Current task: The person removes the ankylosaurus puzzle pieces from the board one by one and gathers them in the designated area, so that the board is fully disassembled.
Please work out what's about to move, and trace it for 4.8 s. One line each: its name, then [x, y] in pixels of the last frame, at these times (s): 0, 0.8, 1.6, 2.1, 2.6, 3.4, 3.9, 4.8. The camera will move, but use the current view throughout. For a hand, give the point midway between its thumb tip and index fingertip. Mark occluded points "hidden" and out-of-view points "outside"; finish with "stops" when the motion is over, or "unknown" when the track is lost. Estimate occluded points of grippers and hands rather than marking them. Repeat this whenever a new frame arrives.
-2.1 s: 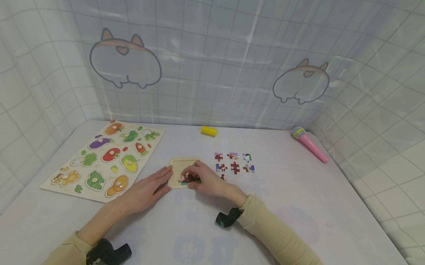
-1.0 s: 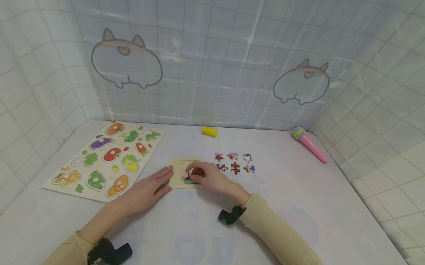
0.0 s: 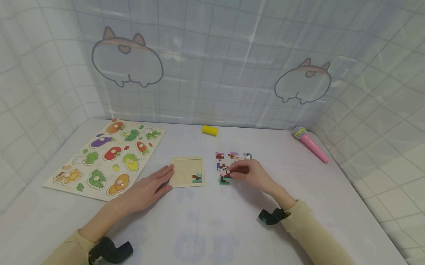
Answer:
red and green jigsaw edge piece: [227, 174] [237, 180] stops
right hand: [224, 175] [233, 180] [234, 182] [234, 183] [234, 183] [233, 183] [234, 181] [192, 173]

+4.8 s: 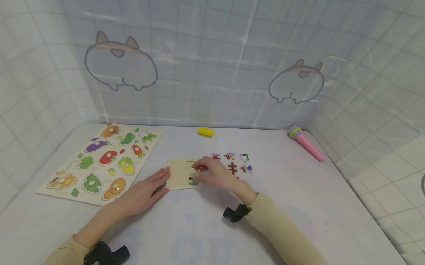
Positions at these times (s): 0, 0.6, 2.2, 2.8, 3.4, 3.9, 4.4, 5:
teal and red jigsaw corner piece: [193, 180] [194, 180] [194, 180] [194, 179] [193, 179] [218, 172] [246, 175] [249, 180]
right hand: [188, 175] [185, 181] [184, 183] [184, 183] [183, 183] [209, 172] [242, 174] [244, 178]

